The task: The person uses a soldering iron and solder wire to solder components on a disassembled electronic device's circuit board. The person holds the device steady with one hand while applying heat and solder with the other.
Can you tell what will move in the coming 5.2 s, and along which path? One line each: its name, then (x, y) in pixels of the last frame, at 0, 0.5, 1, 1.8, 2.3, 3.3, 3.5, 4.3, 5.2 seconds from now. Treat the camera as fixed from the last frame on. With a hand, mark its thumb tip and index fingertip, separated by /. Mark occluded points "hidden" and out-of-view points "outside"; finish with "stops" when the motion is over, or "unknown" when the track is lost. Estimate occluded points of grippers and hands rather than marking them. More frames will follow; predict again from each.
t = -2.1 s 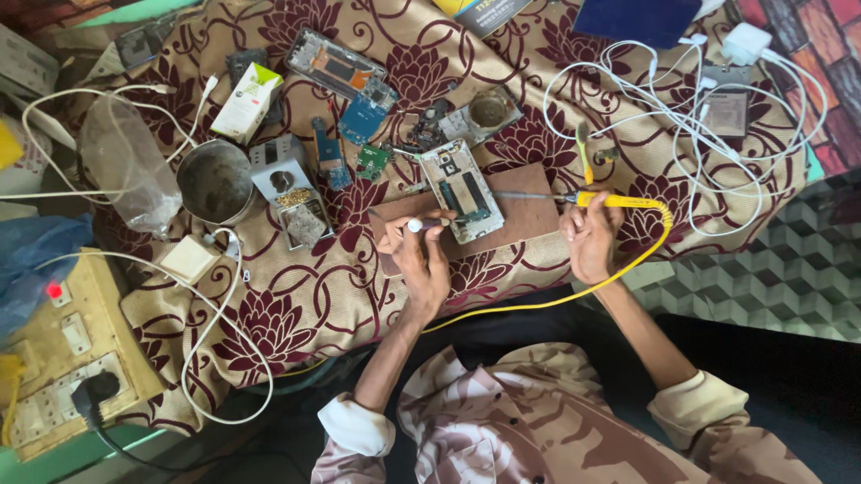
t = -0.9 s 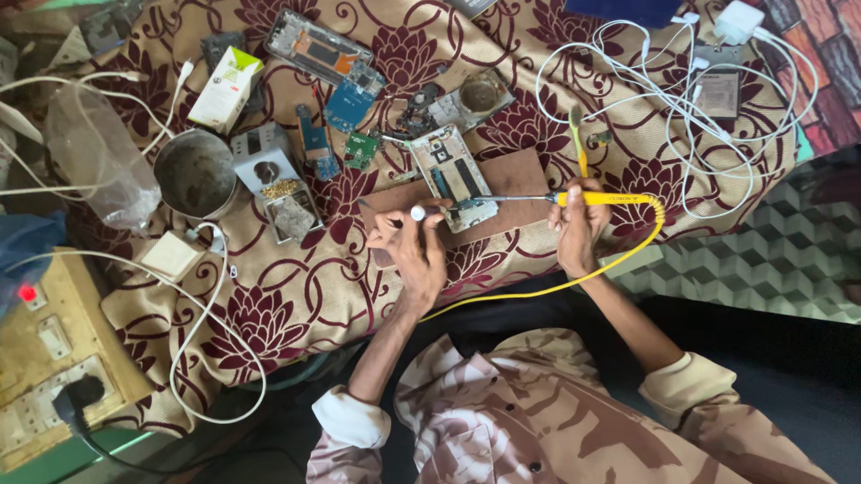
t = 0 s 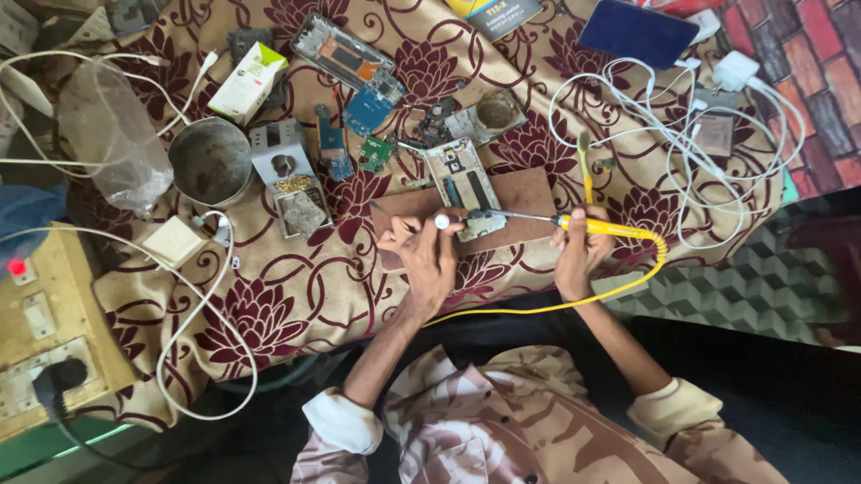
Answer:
yellow soldering iron: (574, 223) (568, 213) (553, 186) (560, 201) (587, 212) (567, 101) (549, 99) (595, 201) (571, 219)
right hand: (576, 212)/(571, 217) (562, 199)/(562, 204) (527, 182)/(536, 190) (537, 188)/(548, 199) (602, 202)/(590, 204) (550, 93)/(556, 102) (529, 91)/(538, 96) (604, 198)/(592, 191) (574, 210)/(563, 211)

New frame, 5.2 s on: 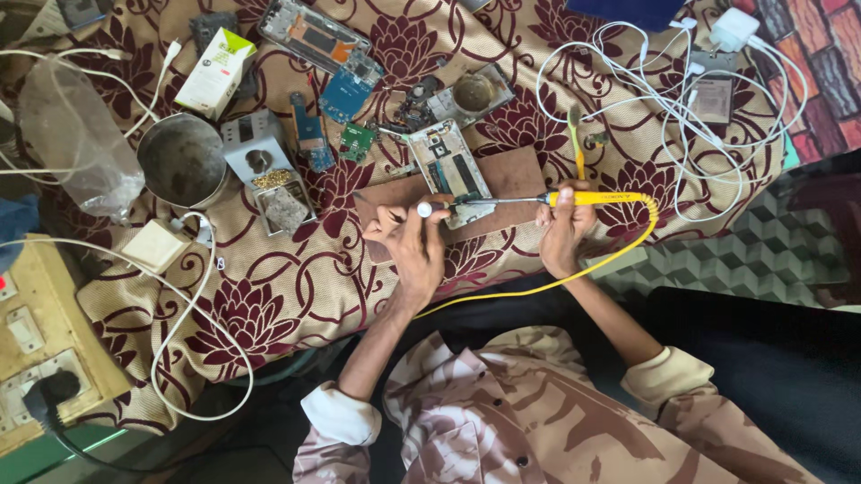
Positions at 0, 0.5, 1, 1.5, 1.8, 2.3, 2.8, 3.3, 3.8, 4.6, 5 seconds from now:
left hand: (434, 218)/(447, 213) (437, 216)/(449, 209) (440, 215)/(450, 209) (430, 210)/(439, 195) (436, 209)/(453, 190) (435, 215)/(446, 197) (436, 213)/(451, 186) (435, 211)/(441, 187) (439, 213)/(448, 193) (431, 210)/(440, 184) (432, 209)/(438, 198)
right hand: (566, 188)/(554, 189) (573, 191)/(561, 193) (573, 192)/(564, 198) (571, 191)/(562, 197) (569, 192)/(562, 196) (573, 193)/(566, 199) (575, 196)/(565, 199) (577, 196)/(568, 198) (570, 190)/(563, 197) (579, 198)/(568, 198) (583, 199)/(570, 195)

